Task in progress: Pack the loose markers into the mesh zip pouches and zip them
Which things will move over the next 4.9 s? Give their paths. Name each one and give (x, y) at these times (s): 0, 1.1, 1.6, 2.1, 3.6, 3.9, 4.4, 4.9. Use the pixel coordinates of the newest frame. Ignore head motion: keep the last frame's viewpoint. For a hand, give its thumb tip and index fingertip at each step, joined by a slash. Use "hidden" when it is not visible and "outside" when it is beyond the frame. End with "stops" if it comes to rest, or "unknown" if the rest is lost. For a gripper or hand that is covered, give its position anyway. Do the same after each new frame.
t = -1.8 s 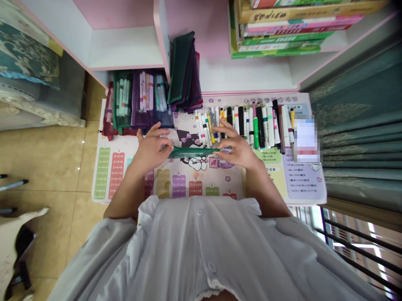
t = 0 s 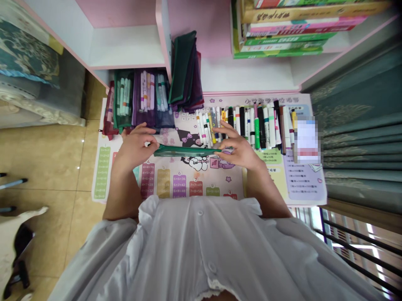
green mesh zip pouch with markers: (188, 151) (186, 150) (184, 150) (185, 150) (192, 178) (150, 137) (149, 102) (154, 99)
left hand: (157, 144)/(157, 150) (150, 142)/(152, 145) (146, 141)/(149, 143) unknown
right hand: (215, 154)/(221, 155) (215, 154)/(222, 155) (215, 154)/(223, 155) (215, 154)/(222, 155) (215, 142)/(214, 139) (214, 142)/(213, 136) (211, 144)/(209, 141) (209, 144)/(207, 143)

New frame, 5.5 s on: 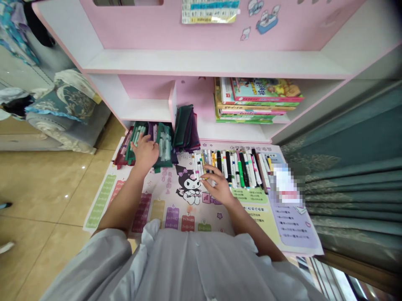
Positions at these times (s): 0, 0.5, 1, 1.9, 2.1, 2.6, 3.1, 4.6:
green mesh zip pouch: (183, 125) (183, 125) (183, 125) (188, 125) (187, 126) (195, 143) (188, 182) (171, 184)
left hand: (155, 143)/(159, 145) (158, 137)/(158, 137) (174, 133)/(171, 134) (181, 134)/(177, 133) (181, 134)/(178, 135) (179, 153)/(174, 156) (168, 181)/(165, 183) (201, 187)/(199, 189)
right hand: (202, 180)/(200, 179) (201, 180)/(200, 181) (201, 181)/(199, 181) (201, 182)/(200, 182) (201, 181)/(199, 182) (207, 176)/(206, 173) (211, 176)/(214, 168) (204, 190)/(206, 192)

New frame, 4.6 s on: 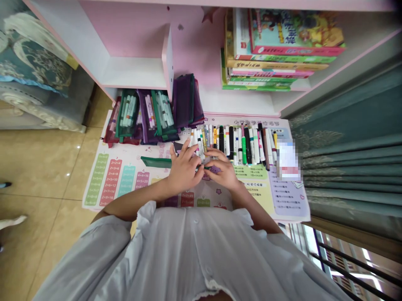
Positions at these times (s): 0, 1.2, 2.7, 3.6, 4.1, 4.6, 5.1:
green mesh zip pouch: (168, 164) (168, 163) (176, 164) (178, 163) stops
left hand: (201, 165)/(199, 167) (196, 165)/(195, 169) (190, 164)/(190, 167) (184, 162)/(183, 166) (181, 162)/(180, 166) (179, 161)/(178, 165) (173, 160)/(173, 164)

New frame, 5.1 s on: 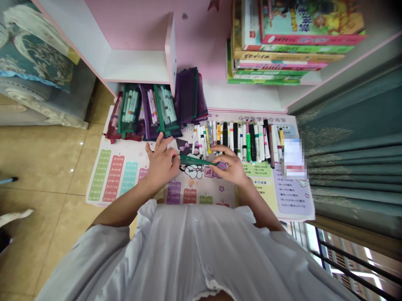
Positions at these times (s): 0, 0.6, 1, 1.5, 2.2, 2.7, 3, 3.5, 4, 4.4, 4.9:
green mesh zip pouch: (183, 160) (183, 159) (183, 160) (183, 159) (183, 158) (183, 159) (183, 159) (183, 158) (182, 158) (180, 158) (178, 175)
left hand: (176, 156)/(176, 160) (171, 155)/(171, 160) (168, 155)/(168, 159) (166, 155)/(166, 159) (160, 153)/(159, 157) (157, 152)/(156, 156) (154, 152)/(154, 155) (151, 151)/(151, 154) (148, 150)/(148, 152) (148, 149)/(148, 151) (181, 170)/(177, 171)

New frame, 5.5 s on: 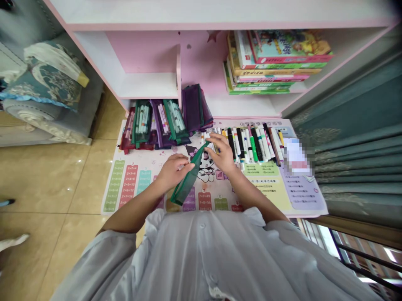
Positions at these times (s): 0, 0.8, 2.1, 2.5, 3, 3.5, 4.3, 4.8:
green mesh zip pouch: (188, 177) (192, 166) (194, 167) stops
white marker with orange band: (204, 147) (203, 148) (196, 160) (193, 157) (193, 157) (192, 163) (192, 163) hidden
white marker with magenta band: hidden hidden hidden hidden hidden (208, 143) (207, 148) (193, 158)
right hand: (205, 148)/(206, 142) (203, 151)/(205, 155) (196, 165)/(198, 170) (193, 165)/(194, 166) (192, 166)/(195, 167) (208, 148)/(209, 150) (206, 158)/(210, 163) (192, 166)/(195, 167)

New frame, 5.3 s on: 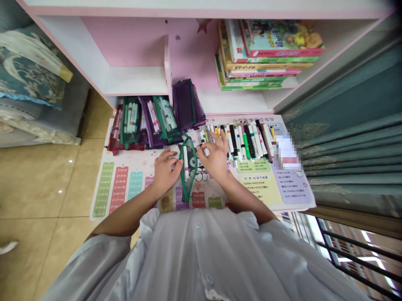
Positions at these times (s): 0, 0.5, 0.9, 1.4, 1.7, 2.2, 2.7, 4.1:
white marker with black band: (200, 139) (201, 140) (201, 150) (187, 165) (187, 164) (186, 162) (186, 162) (184, 157)
white marker with blue band: hidden hidden hidden (206, 138) (206, 138) (206, 138) (205, 139) (188, 161)
right hand: (198, 149)/(198, 153) (201, 148)/(204, 147) (200, 153)/(203, 158) (185, 166)/(188, 168) (183, 164)/(188, 165) (201, 147)/(204, 145) (203, 149)/(206, 146) (186, 166)/(190, 167)

